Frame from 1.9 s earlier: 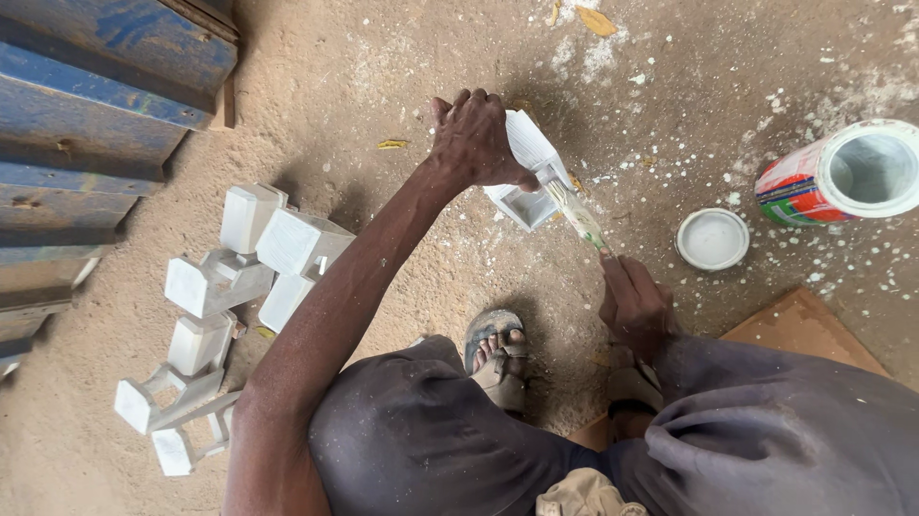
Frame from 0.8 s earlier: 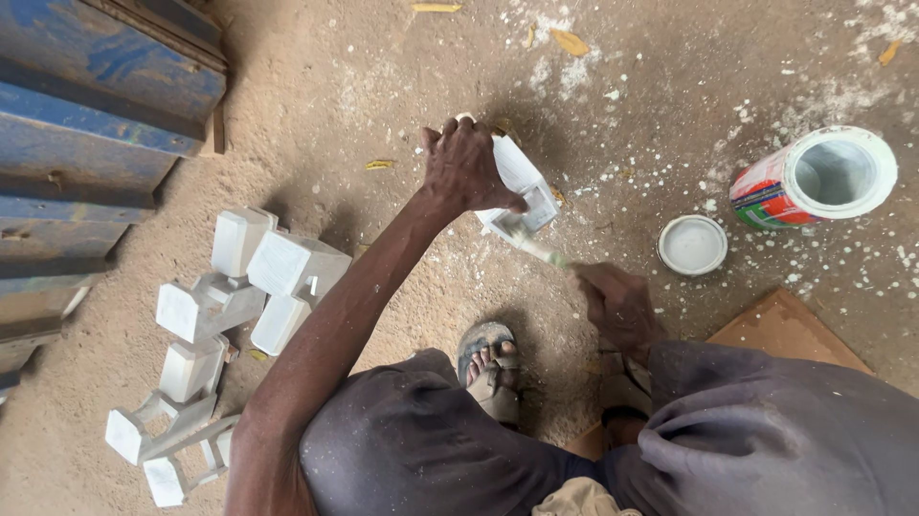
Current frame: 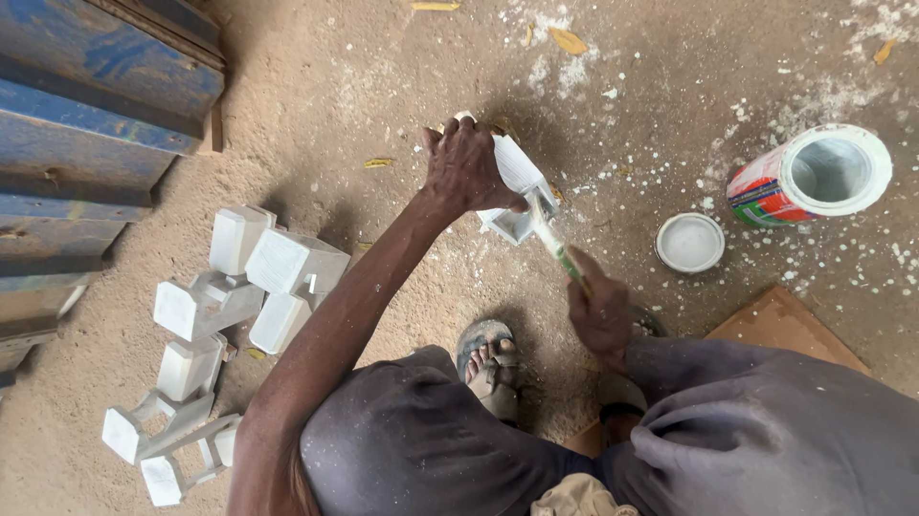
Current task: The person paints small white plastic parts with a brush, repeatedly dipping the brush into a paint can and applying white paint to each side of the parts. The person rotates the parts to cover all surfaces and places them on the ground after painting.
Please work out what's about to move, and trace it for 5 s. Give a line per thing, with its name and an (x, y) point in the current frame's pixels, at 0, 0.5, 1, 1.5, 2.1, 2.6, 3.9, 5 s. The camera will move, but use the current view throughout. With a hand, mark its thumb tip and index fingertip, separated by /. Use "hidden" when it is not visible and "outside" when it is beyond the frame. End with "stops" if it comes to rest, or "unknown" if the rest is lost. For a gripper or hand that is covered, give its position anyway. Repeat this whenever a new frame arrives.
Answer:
paintbrush with pale bristles and green-marked handle: (557, 249) (555, 237) (557, 241) (542, 254) (541, 246) (642, 254) (624, 252) (835, 168)
white and cream toy-truck-shaped part: (510, 178) (509, 176) (505, 176) (505, 175) (501, 178) (480, 198) (468, 213) (534, 191)
left hand: (521, 217)/(494, 144) (522, 215)/(499, 135) (514, 212)/(478, 139) (521, 216)/(485, 138) (508, 226)/(478, 152) (453, 262)/(459, 188) (416, 279)/(449, 212) (488, 261)/(495, 182)
right hand: (572, 275)/(570, 247) (574, 276)/(567, 250) (580, 283)/(575, 256) (567, 286)/(553, 262) (563, 273)/(549, 252) (664, 280)/(666, 260) (646, 276)/(652, 265) (831, 165)/(827, 163)

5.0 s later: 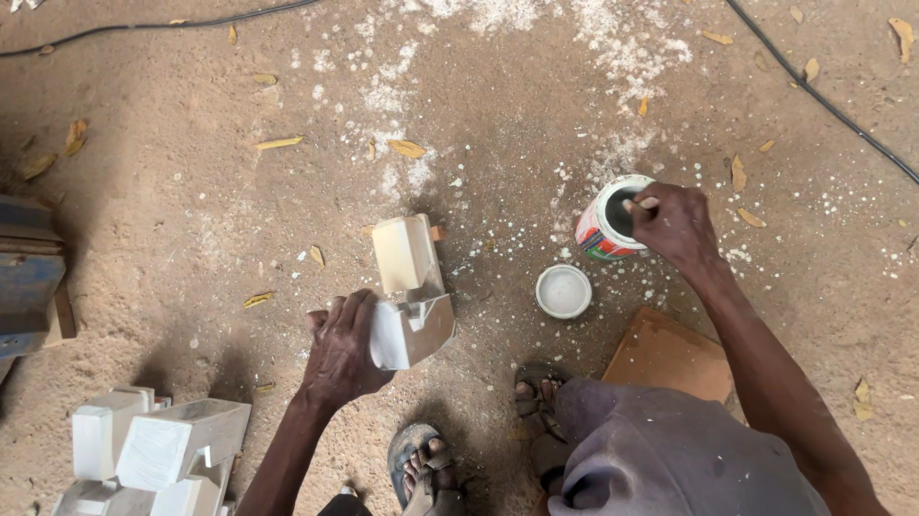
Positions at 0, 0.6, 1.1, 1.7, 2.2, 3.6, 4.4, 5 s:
paintbrush with pale bristles and green-marked handle: (642, 205) (682, 207) (710, 203) (667, 233) (486, 325) (482, 311) (498, 306) (491, 344)
right hand: (639, 203)/(635, 202) (690, 202)/(693, 198) (723, 201)/(725, 196) (673, 241)/(671, 242) (518, 314)/(510, 313) (498, 308)/(496, 307) (508, 309)/(507, 310) (495, 345)/(499, 347)

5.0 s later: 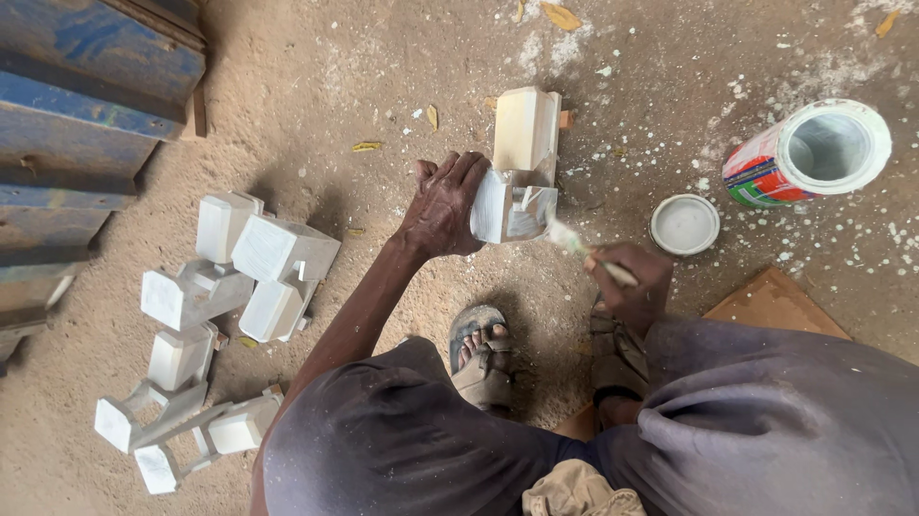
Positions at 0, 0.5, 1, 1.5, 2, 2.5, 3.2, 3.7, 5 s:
paintbrush with pale bristles and green-marked handle: (586, 252) (577, 263) (599, 246) (589, 237) (597, 210) (585, 244) (560, 261) (557, 258) (572, 242)
left hand: (470, 247)/(483, 164) (470, 245)/(482, 163) (475, 240)/(483, 162) (473, 242)/(482, 161) (481, 241)/(483, 161) (473, 243)/(479, 161) (485, 244)/(482, 162) (488, 249)/(484, 158) (473, 246)/(473, 160)
right hand: (591, 254)/(594, 258) (593, 275)/(591, 269) (627, 252)/(623, 248) (623, 238)/(617, 233) (630, 221)/(629, 215) (610, 260)/(608, 261) (579, 274)/(580, 280) (584, 282)/(577, 287) (579, 258)/(582, 261)

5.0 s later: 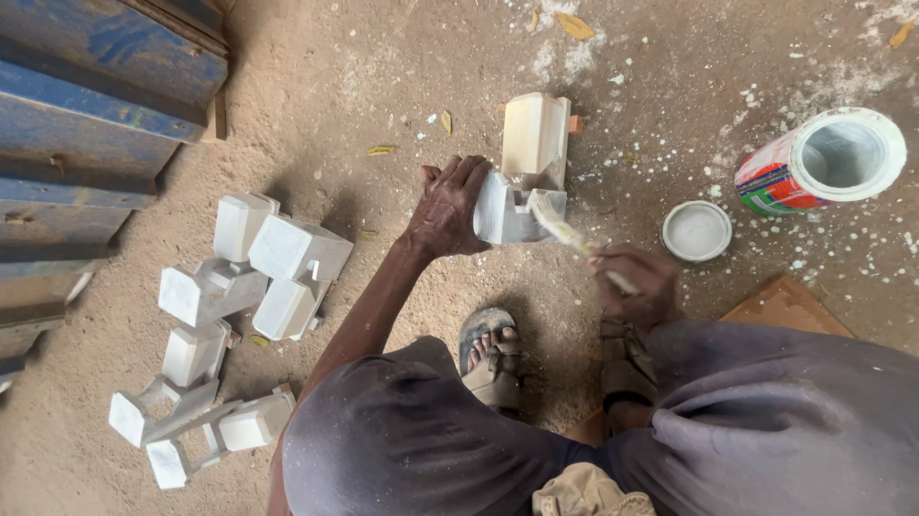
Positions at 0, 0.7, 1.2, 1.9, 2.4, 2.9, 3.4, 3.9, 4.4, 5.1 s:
paintbrush with pale bristles and green-marked handle: (583, 247) (601, 234) (578, 248) (591, 281) (585, 241) (558, 237) (570, 264) (617, 246) (602, 258) (620, 243)
right hand: (591, 262)/(593, 265) (613, 256)/(617, 251) (590, 260)/(591, 263) (609, 303)/(609, 294) (602, 268)/(604, 261) (579, 258)/(578, 258) (589, 279)/(589, 278) (634, 262)/(634, 261) (610, 267)/(611, 270) (643, 255)/(646, 250)

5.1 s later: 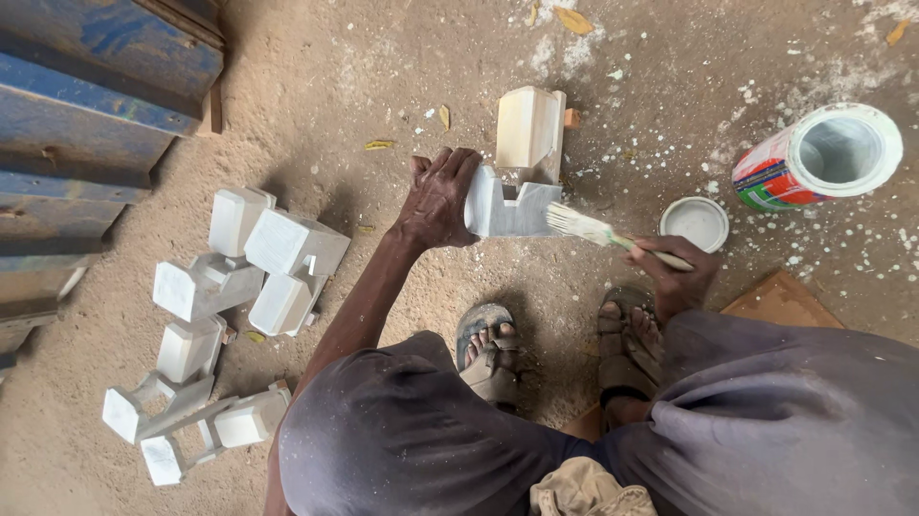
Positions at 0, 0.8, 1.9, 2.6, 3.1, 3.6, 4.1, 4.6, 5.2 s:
paintbrush with pale bristles and green-marked handle: (617, 239) (654, 254) (918, 177) (901, 153) outside outside (797, 204) (589, 216) (572, 219)
white and cream toy-truck-shaped part: (521, 166) (498, 192) (509, 202) stops
left hand: (466, 242)/(476, 158) (430, 215)/(480, 191) (444, 243)/(487, 207) (450, 244)/(489, 205) (448, 249)/(490, 204) (448, 248)/(490, 204) (444, 240)/(487, 203) (441, 246)/(489, 196) (443, 252)/(490, 196)
right hand: (640, 251)/(643, 246) (675, 270)/(677, 264) outside (917, 148)/outside outside outside (822, 216)/(825, 218) (611, 217)/(611, 217) (597, 227)/(596, 220)

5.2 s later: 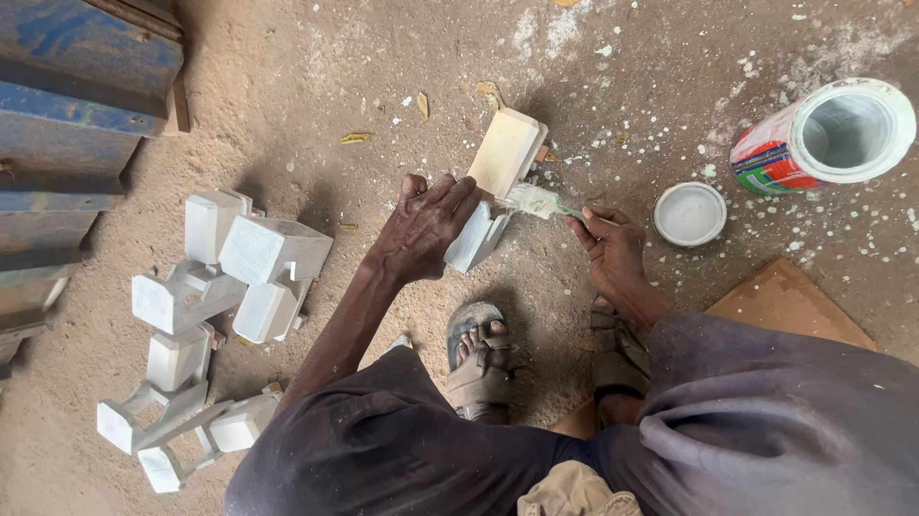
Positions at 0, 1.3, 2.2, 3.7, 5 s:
paintbrush with pale bristles and green-marked handle: (561, 209) (555, 219) (515, 209) (542, 231) (572, 195)
right hand: (587, 218)/(586, 210) (567, 223)/(561, 219) (533, 216)/(519, 210) (560, 243)/(558, 234) (583, 204)/(573, 197)

